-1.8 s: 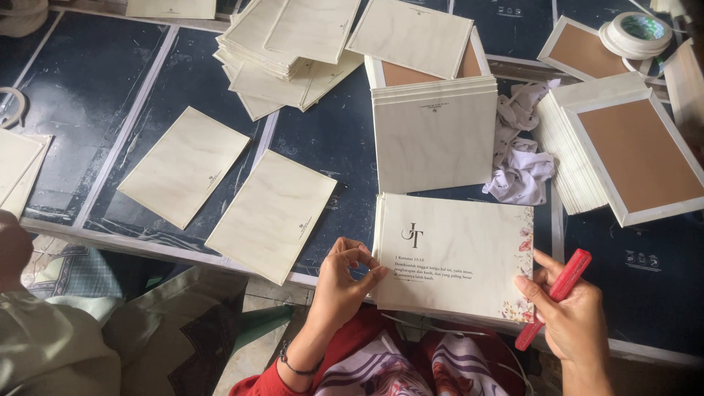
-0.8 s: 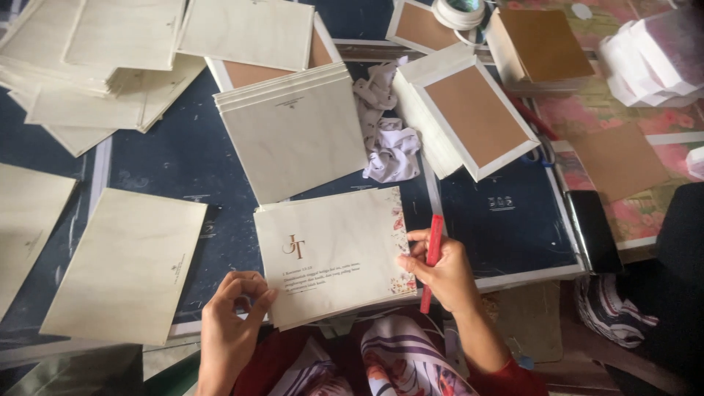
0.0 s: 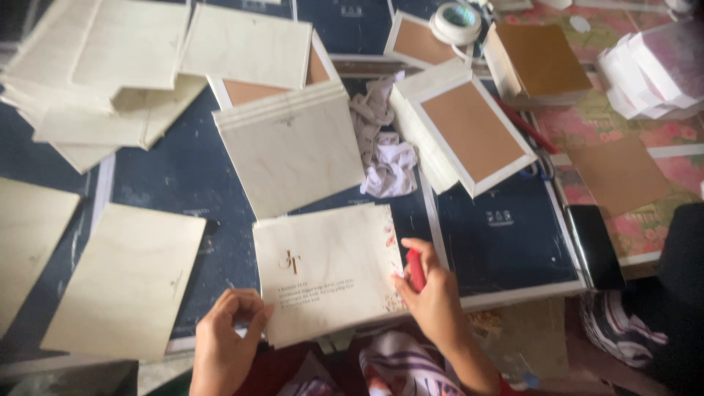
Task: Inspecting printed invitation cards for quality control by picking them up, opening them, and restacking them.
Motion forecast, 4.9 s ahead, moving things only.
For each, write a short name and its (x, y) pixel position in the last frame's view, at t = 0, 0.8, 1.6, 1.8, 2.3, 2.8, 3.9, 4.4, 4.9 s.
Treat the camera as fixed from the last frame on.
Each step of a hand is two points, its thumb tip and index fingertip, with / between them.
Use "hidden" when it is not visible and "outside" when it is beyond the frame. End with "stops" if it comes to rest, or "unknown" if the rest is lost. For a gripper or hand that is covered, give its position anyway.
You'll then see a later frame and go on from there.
red utility knife: (417, 272) (396, 276) (429, 286) (437, 286) (469, 279) (300, 261) (271, 249) (435, 265) (438, 289)
floral monogrammed invitation card: (330, 273) (318, 271) (340, 263) (339, 264) (337, 274) (329, 230) (342, 266) (340, 268) hidden
cream cover board with brown backing: (295, 157) (295, 157) (295, 157) (295, 157) (295, 157) (295, 157) (295, 157) (308, 164) (338, 284)
right hand: (394, 279)/(400, 250) (381, 286)/(381, 255) (405, 290)/(411, 280) (409, 293)/(408, 266) (457, 266)/(455, 255) (308, 268)/(297, 242) (289, 250)/(271, 225) (426, 233)/(429, 220) (417, 319)/(424, 259)

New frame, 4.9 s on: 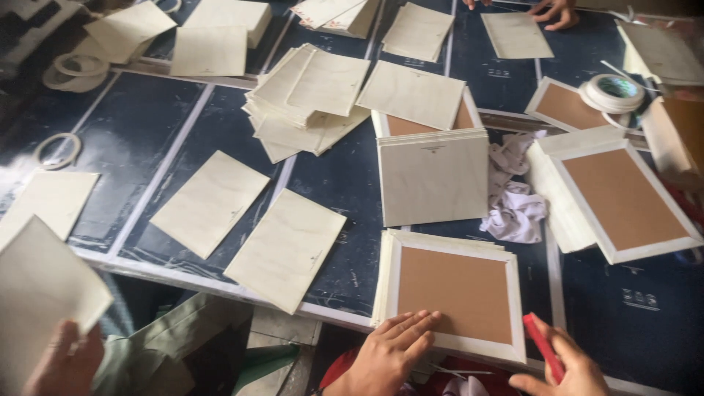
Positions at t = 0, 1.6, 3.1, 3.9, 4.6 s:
red utility knife: (547, 350) (560, 344) (547, 346) (542, 339) (523, 327)
floral monogrammed invitation card: hidden (468, 291) (458, 297) (437, 299) (430, 302)
left hand: (426, 352)/(432, 336) (390, 271)/(392, 255) (391, 310)/(385, 309) (380, 311)/(376, 314) (376, 312)/(367, 321)
right hand: (516, 373)/(535, 314) (535, 329)/(542, 321) (524, 329)/(535, 305) (510, 328)/(518, 320) (512, 331)/(513, 299)

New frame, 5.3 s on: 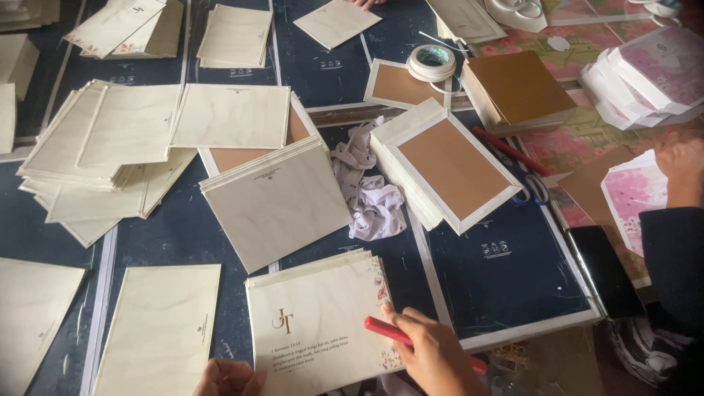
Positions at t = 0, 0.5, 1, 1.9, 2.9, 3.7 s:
red utility knife: (416, 341) (421, 351) (413, 316) (386, 297) (429, 324) (448, 316)
floral monogrammed invitation card: (322, 324) (329, 322) (315, 312) (326, 325) stops
cream cover board with brown backing: (278, 207) (278, 207) (278, 207) (278, 207) (278, 207) (297, 256)
left hand: (265, 369)/(247, 374) outside/(259, 363) (240, 323)/(259, 289) (208, 321)/(248, 307) (265, 223)/(243, 182) (263, 289)/(279, 272)
right hand: (389, 351)/(385, 305) (403, 357)/(402, 332) (400, 314)/(401, 289) (380, 304)/(389, 318) (413, 281)/(410, 268) (452, 280)/(444, 284)

